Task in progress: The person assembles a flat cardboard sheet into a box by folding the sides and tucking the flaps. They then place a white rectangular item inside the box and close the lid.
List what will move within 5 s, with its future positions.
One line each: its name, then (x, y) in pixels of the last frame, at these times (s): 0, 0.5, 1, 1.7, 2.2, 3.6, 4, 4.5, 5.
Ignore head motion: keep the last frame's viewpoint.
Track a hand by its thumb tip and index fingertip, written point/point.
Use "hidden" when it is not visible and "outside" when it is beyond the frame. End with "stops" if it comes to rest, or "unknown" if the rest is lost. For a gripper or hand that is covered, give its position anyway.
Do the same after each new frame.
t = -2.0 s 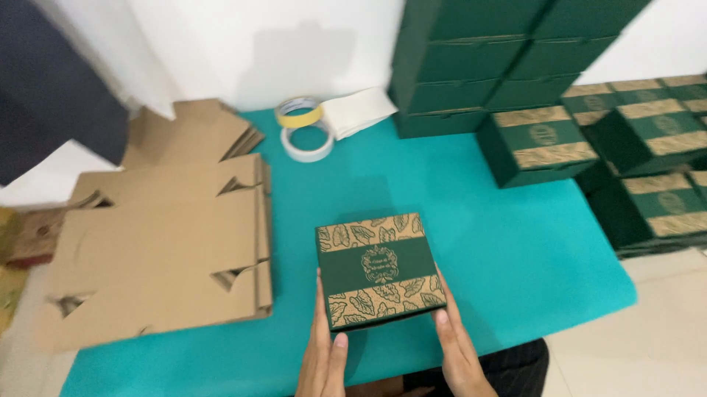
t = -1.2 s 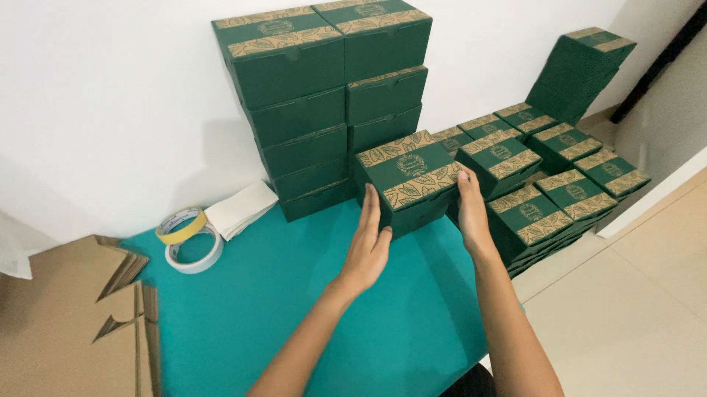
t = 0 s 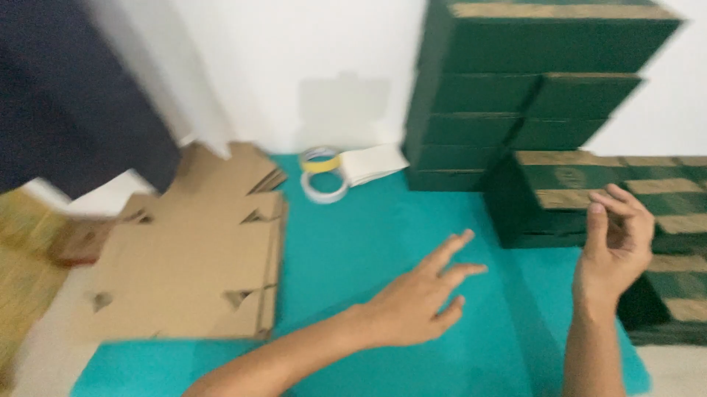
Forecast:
foldable cardboard box sheet: (190, 248) (190, 248) (175, 253) (166, 255) (157, 254) (366, 288) (369, 282) (367, 283) (374, 302)
left hand: (461, 300)/(485, 270) outside (274, 396)/(289, 383) (171, 339)/(158, 317) (160, 318)/(155, 312) (361, 377)/(337, 354) (358, 380)/(368, 341) outside/(368, 343) (337, 301)/(353, 326)
right hand: (597, 206)/(596, 198) (267, 318)/(266, 301) (239, 348)/(225, 308) (254, 324)/(231, 310) (211, 355)/(215, 312) (447, 369)/(447, 330) (364, 395)/(368, 340) outside/(389, 336) (434, 374)/(414, 353)

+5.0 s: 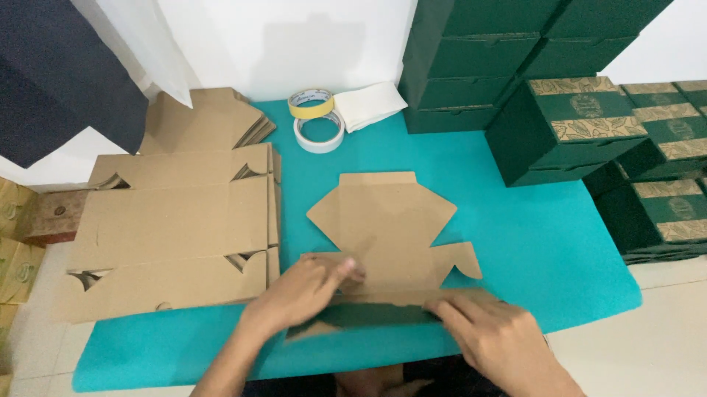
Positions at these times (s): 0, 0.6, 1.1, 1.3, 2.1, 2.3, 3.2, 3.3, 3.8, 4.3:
foldable cardboard box sheet: (387, 259) (388, 254) (390, 250) (384, 251) (384, 257) (391, 258) (388, 257) (387, 257) (398, 258) (402, 265)
left hand: (351, 260)/(366, 284) (387, 289)/(371, 241) (388, 283)/(372, 236) (394, 293)/(375, 242) (397, 293)/(371, 242) (398, 296)/(374, 244) (394, 290)/(370, 243) (392, 290)/(369, 245) (385, 251)/(383, 216) (432, 282)/(413, 223)
right hand: (450, 323)/(429, 305) (395, 240)/(407, 238) (373, 225)/(403, 233) (365, 230)/(352, 233) (336, 215)/(342, 226) (341, 227)/(339, 223) (344, 225)/(364, 231) (355, 225)/(359, 223) (406, 249)/(408, 231) (455, 228)/(453, 227)

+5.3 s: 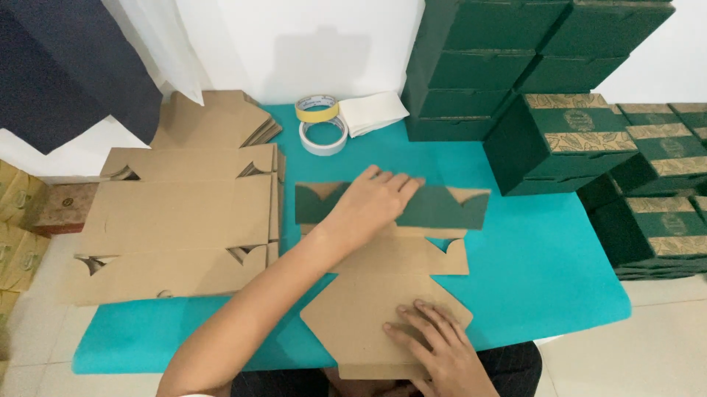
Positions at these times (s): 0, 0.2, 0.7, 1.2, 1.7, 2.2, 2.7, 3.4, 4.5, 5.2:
foldable cardboard box sheet: (387, 270) (386, 264) (384, 250) (382, 228) (381, 227) (378, 246) (376, 241) (378, 237) (399, 262) (345, 244)
left hand: (388, 200)/(421, 178) (376, 225)/(392, 216) (333, 329)/(364, 287) (355, 236)/(332, 207) (352, 236)/(338, 196) (350, 331)/(350, 327) (347, 328)/(363, 308) (367, 341)/(366, 316) (406, 380)/(405, 376) (252, 281)/(282, 250)
right hand: (401, 363)/(385, 325) (419, 380)/(388, 327) (441, 328)/(423, 312) (425, 227)/(439, 210) (419, 230)/(431, 217) (421, 343)/(419, 332) (404, 322)/(400, 313) (428, 324)/(431, 290) (482, 329)/(480, 299) (471, 342)/(451, 328)

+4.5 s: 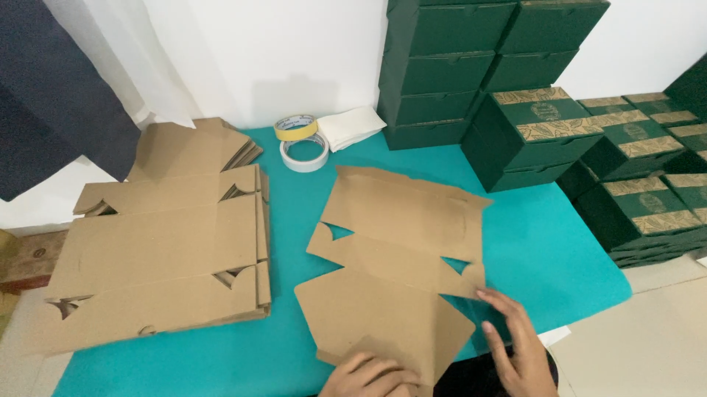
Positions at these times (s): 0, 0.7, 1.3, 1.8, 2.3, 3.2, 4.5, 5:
foldable cardboard box sheet: (392, 265) (335, 249) (346, 243) stops
left hand: (416, 389)/(414, 385) (238, 300)/(268, 261) (387, 306)/(380, 303) (381, 272)/(387, 262) (384, 268)/(381, 268) (389, 268)/(392, 264) (379, 269)/(372, 266) (381, 270)/(373, 274)
right hand: (487, 325)/(480, 294) (477, 339)/(455, 327) (472, 287)/(466, 284) (469, 270)/(465, 268) (457, 263)/(451, 261) (432, 255)/(429, 254) (433, 252)/(435, 251) (433, 259)/(432, 255)

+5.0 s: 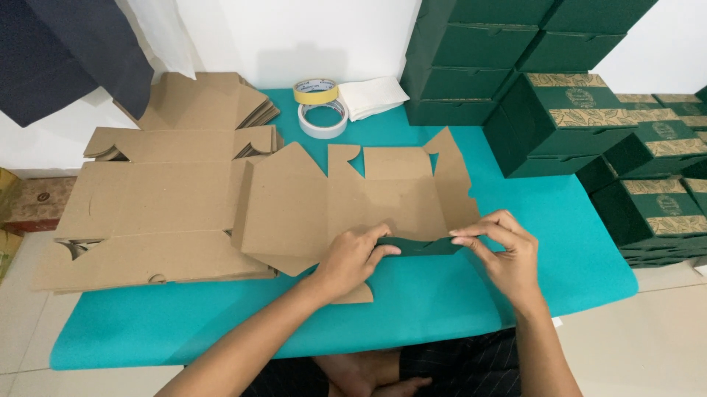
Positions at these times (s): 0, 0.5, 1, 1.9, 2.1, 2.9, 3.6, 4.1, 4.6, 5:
left hand: (395, 244)/(386, 247) (394, 247)/(385, 247) (394, 243)/(382, 248) (391, 245)/(383, 246) (371, 246)/(371, 237) (367, 276)/(363, 272) (356, 278)/(366, 278) (357, 276)/(362, 274) (356, 282)/(367, 275) (361, 285)/(375, 268)
right hand: (451, 236)/(452, 232) (448, 237)/(449, 235) (444, 233)/(445, 233) (420, 252)/(410, 234) (434, 250)/(426, 236) (434, 267)/(428, 262) (428, 264)/(430, 259) (409, 276)/(415, 279) (407, 282)/(404, 282) (409, 284)/(405, 283)

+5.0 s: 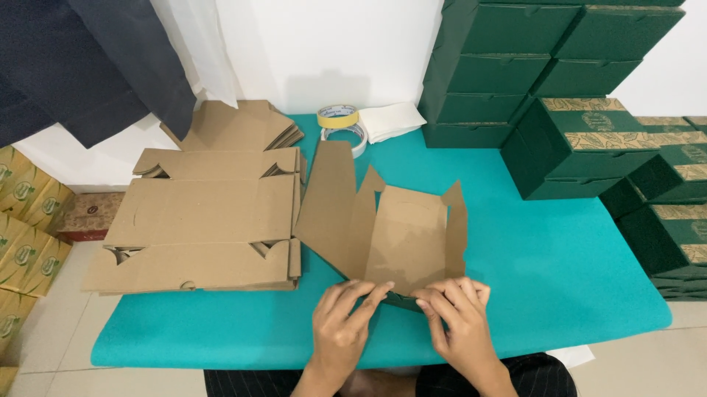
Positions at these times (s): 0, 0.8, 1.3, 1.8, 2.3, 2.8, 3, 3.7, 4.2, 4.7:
foldable cardboard box sheet: (378, 232) (388, 229) (405, 233) (415, 243) (439, 240) (416, 251) (418, 252) (422, 235) (426, 227) (427, 227)
left hand: (375, 298)/(389, 283) (370, 291)/(393, 283) (394, 299)/(402, 290) (426, 334)/(393, 289) (407, 302)/(409, 294) (425, 345)/(436, 326) (449, 364)/(432, 324) (420, 352)/(373, 322) (401, 294)/(372, 309) (392, 287)/(373, 298)
right hand: (422, 300)/(419, 299) (425, 306)/(413, 301) (417, 303)/(410, 291) (474, 268)/(463, 253) (421, 308)/(423, 298) (464, 331)/(445, 314) (455, 315)/(433, 289) (486, 294)/(455, 276) (474, 283)/(467, 273) (480, 269)/(472, 266)

